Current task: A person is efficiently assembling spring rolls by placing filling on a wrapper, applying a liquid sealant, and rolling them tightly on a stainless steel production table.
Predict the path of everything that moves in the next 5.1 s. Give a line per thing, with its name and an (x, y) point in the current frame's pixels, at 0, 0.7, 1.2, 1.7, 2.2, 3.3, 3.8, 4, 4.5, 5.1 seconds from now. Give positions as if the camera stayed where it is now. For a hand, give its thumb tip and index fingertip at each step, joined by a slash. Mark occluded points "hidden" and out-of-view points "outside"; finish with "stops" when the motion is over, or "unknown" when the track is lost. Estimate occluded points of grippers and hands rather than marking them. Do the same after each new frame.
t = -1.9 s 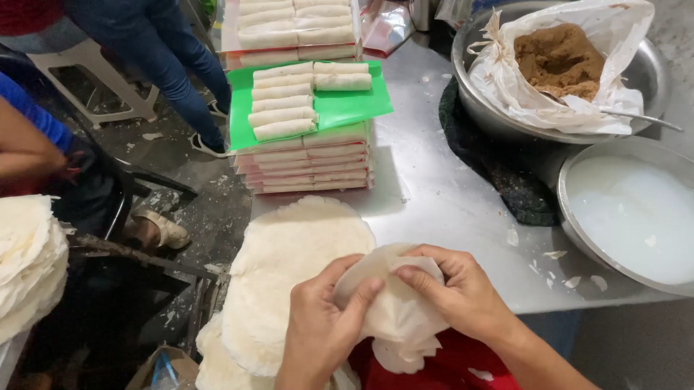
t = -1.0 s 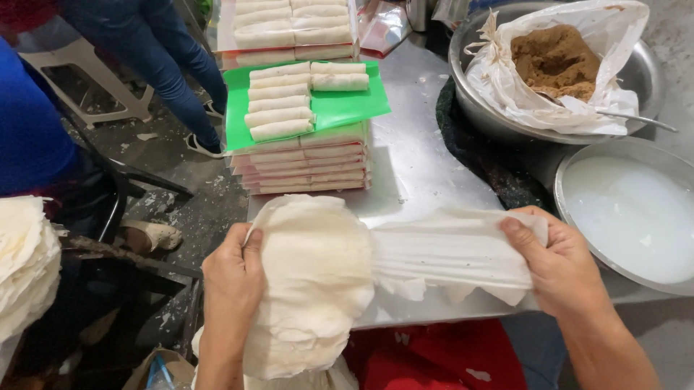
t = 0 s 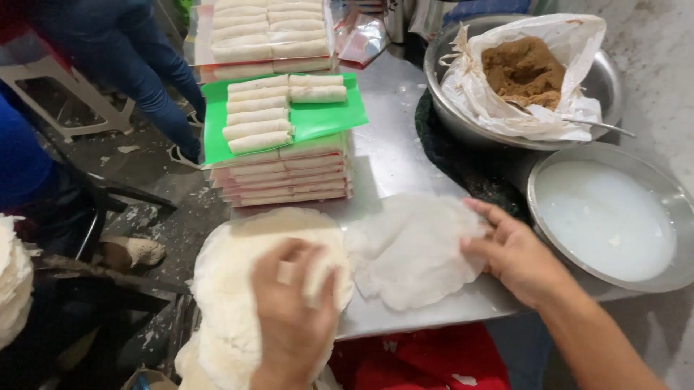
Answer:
thin round spring roll wrapper: (415, 251) (424, 265) (411, 266) (410, 263) (426, 266) (427, 260) (422, 259) stops
metal fork: (575, 120) (575, 120) (575, 120) (575, 120) (559, 107) (598, 64) (460, 286) (483, 284) (480, 283) (488, 276)
left hand: (333, 267)/(320, 247) (431, 342)/(413, 277) (413, 336)/(403, 319) (425, 324)/(416, 328) (431, 323)/(420, 334) (435, 320)/(423, 324) (429, 318)/(419, 324) stops
right hand: (464, 241)/(464, 203) (548, 254)/(553, 231) (392, 260)/(396, 215) (407, 254)/(421, 212) (607, 119)/(563, 107) (628, 69)/(615, 69) (495, 297)/(456, 286) (532, 291)/(490, 282) (540, 290)/(491, 281) (543, 285)/(502, 272)

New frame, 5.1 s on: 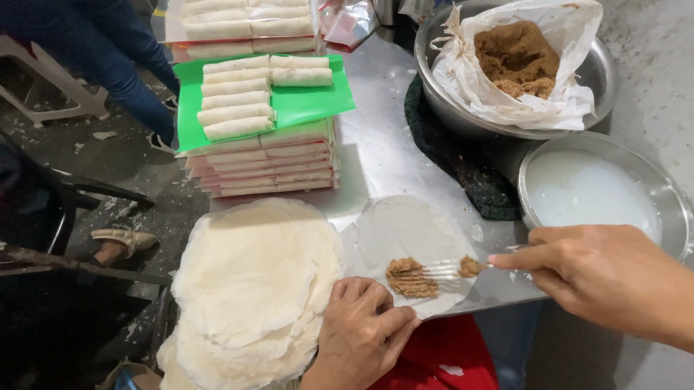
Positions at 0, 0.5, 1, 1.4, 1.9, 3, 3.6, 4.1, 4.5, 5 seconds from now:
thin round spring roll wrapper: (408, 252) (415, 253) (425, 242) (404, 219) (405, 239) (392, 232) (403, 227) (402, 228) (401, 228) (402, 221)
metal fork: (477, 266) (443, 242) (526, 76) (563, 92) stops
left hand: (421, 313)/(405, 319) (418, 314)/(406, 321) (411, 260)/(404, 264) (413, 252)/(404, 241) (404, 279)/(404, 279) (350, 268)/(359, 268) (381, 268)/(397, 256) (384, 260)/(393, 259) (394, 246)/(390, 240) (370, 244)/(390, 244)
right hand: (532, 276)/(491, 262) (492, 270)/(450, 242) (557, 82)/(524, 70) (415, 262)/(413, 252) (425, 288)/(408, 274) (423, 262)/(397, 247) (415, 267)/(394, 267) (412, 268)/(399, 253) (409, 253)/(402, 249) (412, 244)/(410, 244)

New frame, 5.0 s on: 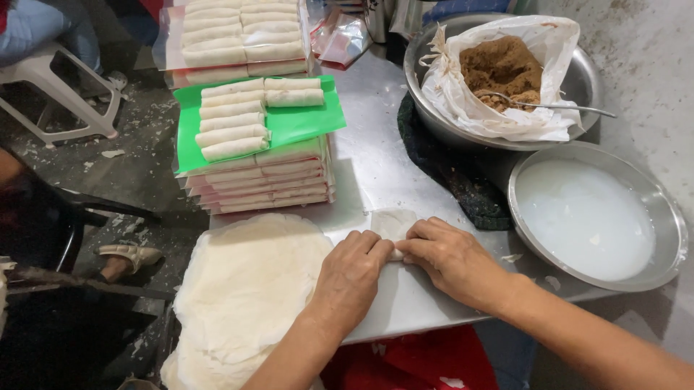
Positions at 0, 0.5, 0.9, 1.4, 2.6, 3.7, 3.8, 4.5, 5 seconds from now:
thin round spring roll wrapper: (394, 234) (391, 232) (391, 226) (393, 218) (285, 107) stops
thin round spring roll wrapper: hidden hidden hidden hidden hidden (244, 289) (258, 298) (379, 255) (380, 278)
cream layered spring roll wrappers: (253, 283) (253, 283) (253, 283) (253, 283) (253, 283) (241, 290) (255, 299) (376, 258) (377, 281)
left hand: (365, 258)/(384, 257) (377, 249)/(377, 247) (367, 236)/(371, 235) (371, 230)/(374, 225) (261, 163)/(263, 137) (225, 367)/(245, 366) (267, 362)/(270, 371) (353, 276)/(356, 249) (330, 277)/(343, 267)
right hand: (405, 256)/(404, 257) (404, 237)/(397, 238) (411, 234)/(400, 232) (412, 220)/(403, 219) (310, 108)/(309, 93) (261, 319)/(269, 320) (282, 332)/(290, 336) (400, 257)/(399, 267) (390, 231)/(390, 236)

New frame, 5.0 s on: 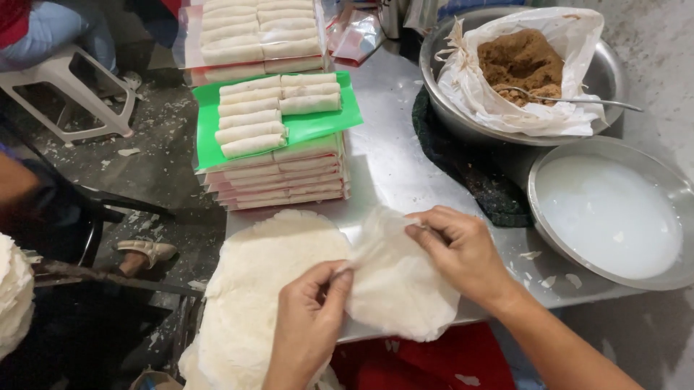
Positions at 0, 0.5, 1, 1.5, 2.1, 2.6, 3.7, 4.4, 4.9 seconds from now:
thin round spring roll wrapper: (399, 276) (400, 275) (416, 241) (466, 237) (414, 251) (419, 270) (421, 254) (429, 257) (427, 255)
cream layered spring roll wrappers: (396, 280) (397, 278) (323, 266) (275, 285) (273, 279) stops
metal fork: (569, 100) (569, 100) (569, 100) (569, 100) (569, 100) (569, 100) (569, 100) (578, 55) (537, 72)
left hand: (349, 275)/(361, 265) (371, 232)/(371, 251) (281, 245)/(291, 257) (204, 262)/(211, 263) (415, 313)/(401, 293) (423, 318)/(421, 335) (429, 307)/(419, 318) (427, 310)/(423, 314) (434, 315)/(426, 319)
right hand: (409, 230)/(408, 234) (393, 226)/(387, 237) (449, 206)/(442, 214) (493, 196)/(475, 199) (458, 242)/(461, 200) (544, 249)/(547, 238) (547, 233)/(558, 189) (620, 62)/(598, 43) (559, 67)/(537, 71)

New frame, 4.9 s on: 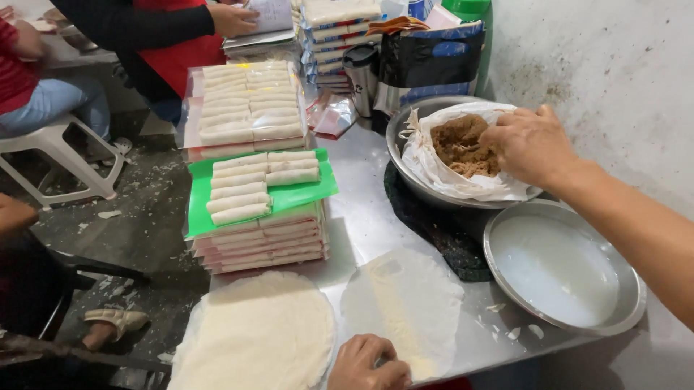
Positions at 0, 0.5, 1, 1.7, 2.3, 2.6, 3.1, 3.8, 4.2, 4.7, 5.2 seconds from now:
thin round spring roll wrapper: (402, 310) (401, 306) (400, 301) (398, 308) (398, 311) (410, 292) (402, 290) (403, 291) (408, 292) (387, 292) (394, 290)
metal fork: (480, 148) (523, 153) (444, 338) (453, 332) (451, 256) (483, 161) (510, 176) stops
left hand: (411, 371)/(404, 375) (417, 371)/(399, 374) (389, 336)/(395, 340) (406, 374)/(398, 374) (407, 365)/(399, 370) (388, 296)/(386, 304) (391, 334)/(389, 329) (402, 326)/(397, 317) (377, 332)/(414, 316) (341, 335)/(355, 326) (378, 331)/(389, 334)
right hand: (497, 145)/(481, 147) (554, 162)/(532, 154) (491, 350)/(449, 337) (506, 338)/(468, 330) (501, 297)/(462, 258) (502, 174)/(483, 158) (403, 336)/(407, 335) (411, 319)/(411, 324) (450, 324)/(442, 310) (413, 326)/(385, 322) (406, 335)/(402, 324)

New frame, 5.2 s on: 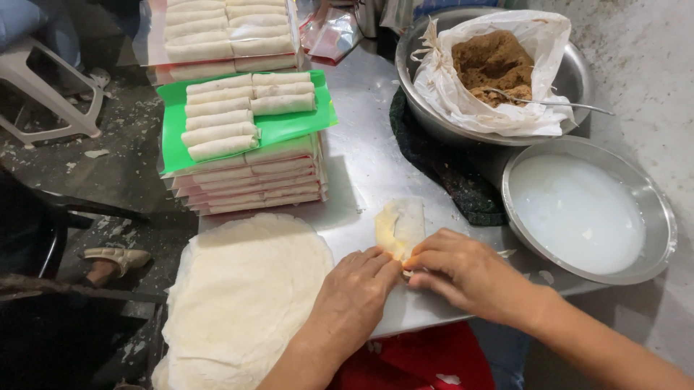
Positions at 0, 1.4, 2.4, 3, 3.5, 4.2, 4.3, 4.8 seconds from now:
thin round spring roll wrapper: (399, 236) (397, 230) (399, 234) (399, 230) (400, 225) (397, 244) (399, 291) (369, 236)
left hand: (379, 278)/(391, 281) (392, 269)/(392, 259) (358, 270)/(381, 265) (354, 254)/(377, 252) (377, 233)/(377, 228) (390, 247)/(378, 243) (399, 296)/(380, 294) (347, 307)/(336, 266)
right hand: (410, 283)/(406, 272) (410, 249)/(410, 250) (415, 253)/(407, 249) (420, 246)/(407, 236) (414, 225)/(404, 221) (412, 251)/(397, 236) (414, 293)/(404, 285) (338, 219)/(338, 188)

